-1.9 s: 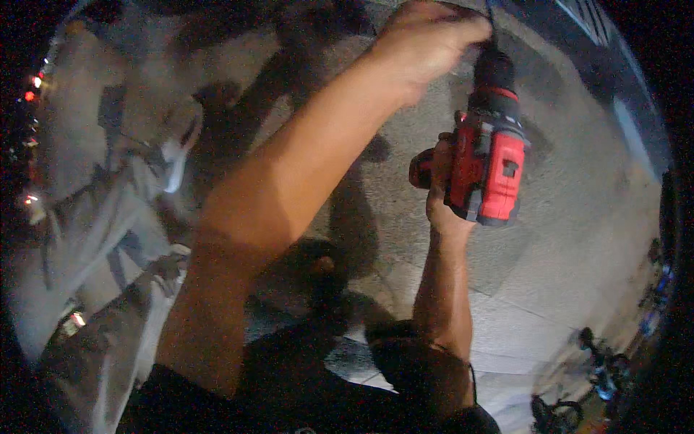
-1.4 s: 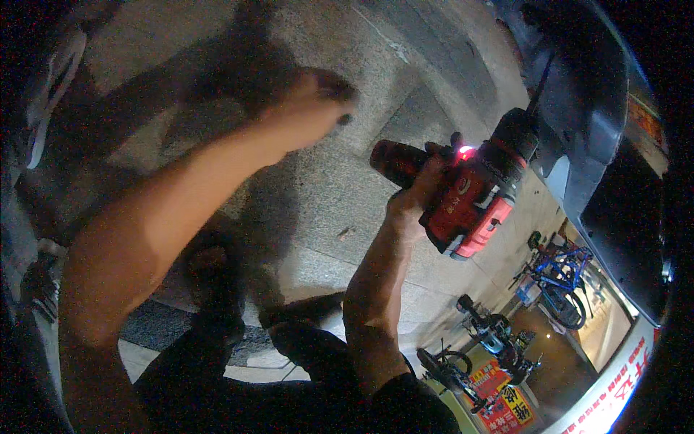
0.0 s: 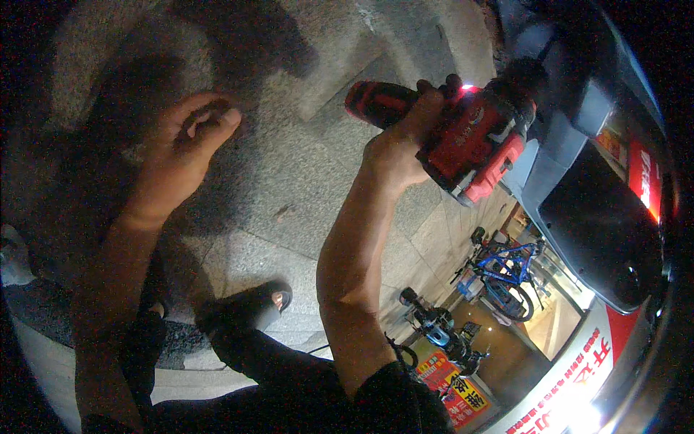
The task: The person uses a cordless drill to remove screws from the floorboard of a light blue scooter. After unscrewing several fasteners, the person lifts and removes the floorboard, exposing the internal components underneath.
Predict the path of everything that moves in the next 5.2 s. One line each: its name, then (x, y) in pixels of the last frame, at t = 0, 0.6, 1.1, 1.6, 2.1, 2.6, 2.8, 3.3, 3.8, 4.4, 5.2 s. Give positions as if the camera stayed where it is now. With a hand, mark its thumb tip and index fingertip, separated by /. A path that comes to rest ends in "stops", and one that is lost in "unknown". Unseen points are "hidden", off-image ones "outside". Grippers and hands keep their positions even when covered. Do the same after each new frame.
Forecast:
red and black cordless drill: (472, 136) (478, 143) (418, 130) (397, 34) (428, 45) (328, 151) (322, 161) (406, 123) (390, 81) (362, 18) (353, 9)
left hand: (232, 119)/(229, 103) (406, 35)/(393, 22) (602, 60)/(599, 49) (622, 67)/(600, 47) (631, 76)/(614, 45) (140, 125)/(158, 86) (144, 125)/(156, 97) (209, 96)/(206, 77) (550, 57)/(505, 51) outside outside
right hand: (426, 91)/(438, 89) (418, 96)/(434, 85) (351, 96)/(374, 77) (356, 17)/(398, 11) (388, 49)/(436, 51) (269, 188)/(297, 148) (298, 175)/(324, 135) (370, 125)/(426, 129) (371, 70)/(426, 74) outside/(389, 21) outside

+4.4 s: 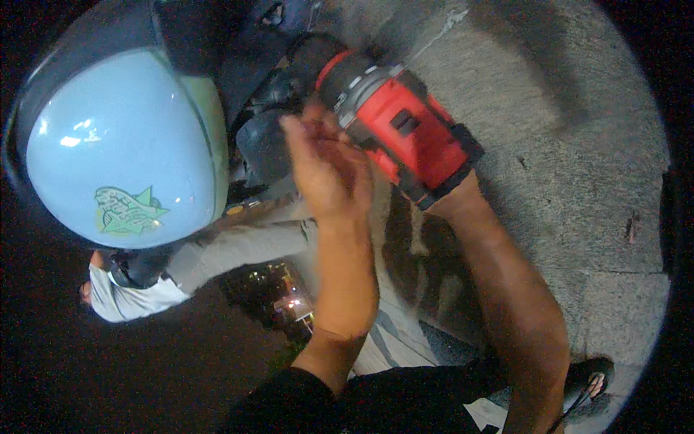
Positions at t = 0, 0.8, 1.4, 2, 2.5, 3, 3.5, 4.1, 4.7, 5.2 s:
red and black cordless drill: (396, 119) (404, 104) (386, 119) (351, 130) (382, 129) (388, 126) (385, 124) (372, 134) stops
left hand: (288, 116)/(315, 96) (311, 125)/(333, 94) (279, 94)/(321, 62) (248, 97)/(294, 59) (248, 49)/(253, 41) (268, 38)/(264, 33) (258, 31)/(256, 17) (249, 35)/(272, 24) (240, 35)/(271, 26) (239, 34)/(269, 25)
right hand: (372, 175)/(395, 91) (374, 146)/(373, 105) (356, 171)/(364, 100) (347, 182)/(360, 83) (362, 161)/(373, 92) (364, 151)/(373, 91) (356, 157)/(369, 94) (352, 173)/(364, 98) (336, 196)/(351, 116) (332, 200)/(368, 118)

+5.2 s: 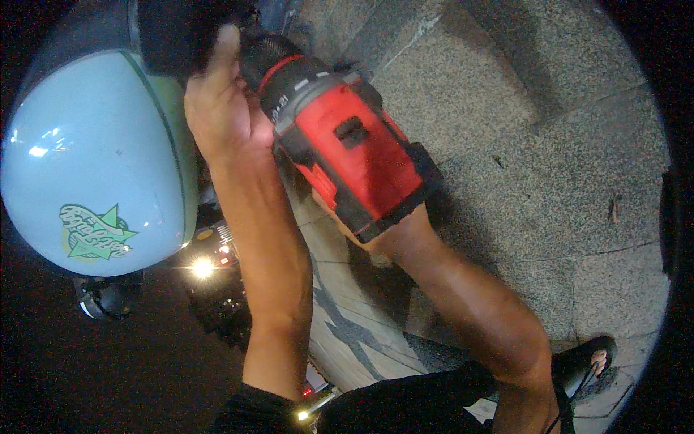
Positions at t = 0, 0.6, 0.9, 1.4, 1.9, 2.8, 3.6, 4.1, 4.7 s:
red and black cordless drill: (345, 143) (347, 142) (346, 148) (343, 146) (306, 139) (355, 153) (344, 145) (333, 146) (306, 155)
left hand: (211, 41)/(241, 34) (205, 46)/(234, 34) (214, 47)/(240, 37) (212, 48)/(246, 38) (188, 126)/(178, 101) (227, 52)/(109, 42) (245, 58)/(123, 46) (246, 62)/(130, 44) (223, 64)/(127, 48)
right hand: (310, 213)/(345, 123) (321, 207)/(343, 112) (318, 208)/(342, 112) (317, 210)/(340, 115) (293, 190)/(315, 108) (318, 186)/(319, 169) (313, 193)/(317, 171) (308, 211)/(310, 154) (306, 193)/(324, 117)

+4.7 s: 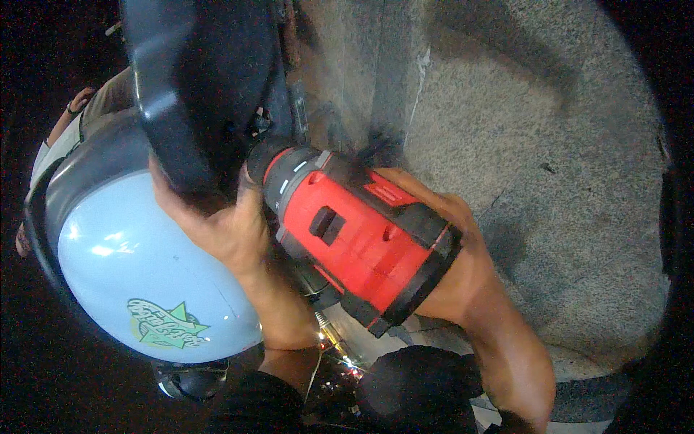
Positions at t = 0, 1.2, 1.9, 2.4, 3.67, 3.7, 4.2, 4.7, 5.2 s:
red and black cordless drill: (349, 233) (371, 244) hidden hidden hidden hidden hidden hidden hidden
black ribbed footrest panel: (190, 109) (190, 109) (190, 109) (190, 109) (179, 84) (169, 81) (206, 72) (236, 44) (235, 45)
left hand: (250, 158)/(155, 157) (242, 148)/(169, 138) (251, 144)/(172, 138) (535, 179)/(536, 193) (206, 138)/(257, 82) (198, 132)/(247, 78) (219, 113)/(264, 79) (241, 113)/(287, 75) (219, 110)/(249, 78)
right hand: (359, 272)/(358, 189) (365, 282)/(367, 207) unknown

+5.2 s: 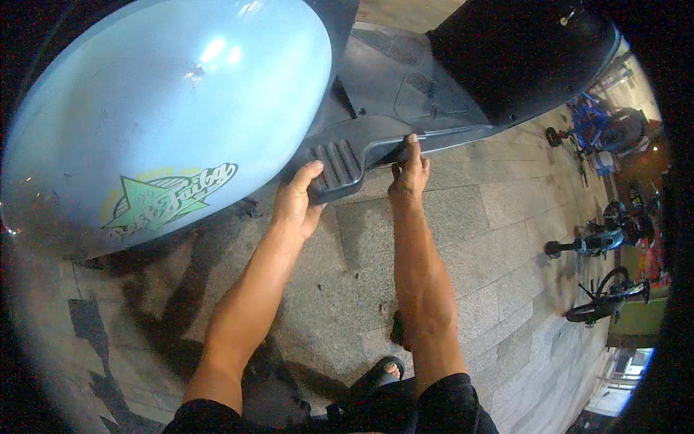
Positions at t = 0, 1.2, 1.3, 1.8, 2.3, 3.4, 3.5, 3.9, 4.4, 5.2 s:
black ribbed footrest panel: (342, 159) (341, 159) (340, 158) (345, 157) (345, 144) (370, 141) (375, 136) (373, 137) (374, 142) (383, 130)
dark scooter floorboard: (403, 81) (403, 81) (403, 81) (403, 81) (393, 73) (390, 77) (390, 78) (385, 80) (390, 77) (405, 66)
left hand: (317, 165)/(316, 157) (311, 170)/(302, 161) (308, 167)/(298, 161) (306, 163)/(289, 174) (335, 92)/(330, 97) (314, 68)/(295, 81) (309, 67)/(290, 81) (299, 69)/(286, 86) (309, 66)/(293, 82) (324, 59)/(299, 73)
right hand: (414, 136)/(412, 147) (415, 130)/(410, 138) (417, 132)/(412, 139) (420, 134)/(408, 140) (387, 135)/(382, 142) (395, 140)/(389, 157) (398, 135)/(393, 152) (394, 139)/(388, 154) (395, 138)/(387, 151) (406, 120)/(402, 134)

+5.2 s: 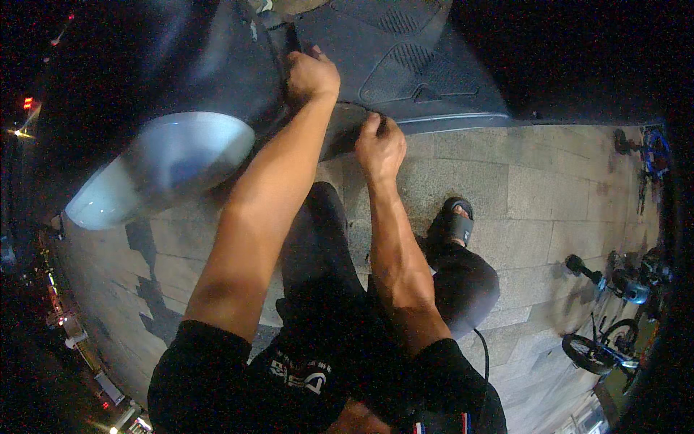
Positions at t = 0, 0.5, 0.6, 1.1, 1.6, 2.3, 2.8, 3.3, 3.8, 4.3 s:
black ribbed footrest panel: (342, 128) (325, 133) (326, 133) (312, 136) (314, 135) (320, 139) (318, 144) (320, 145) (297, 225) (328, 195)
dark scooter floorboard: (399, 49) (395, 50) (402, 51) (391, 48) (390, 50) (385, 49) (382, 51) (385, 55) (382, 57) (389, 55)
left hand: (315, 49)/(296, 62) (311, 54)/(296, 61) (323, 59)/(306, 61) (307, 58)/(279, 57) (307, 54)/(295, 55) (298, 43)/(288, 50) (293, 45)/(278, 56) (304, 67)/(287, 69) (312, 57)/(300, 62) (306, 64)/(307, 68)
right hand: (373, 114)/(376, 123) (370, 124)/(371, 127) (374, 128)/(377, 129) (356, 128)/(364, 124) (360, 126)/(365, 121) (369, 129)/(368, 131) (368, 138)/(367, 139) (375, 138)/(370, 140) (346, 187)/(344, 192) (365, 182)/(366, 183)

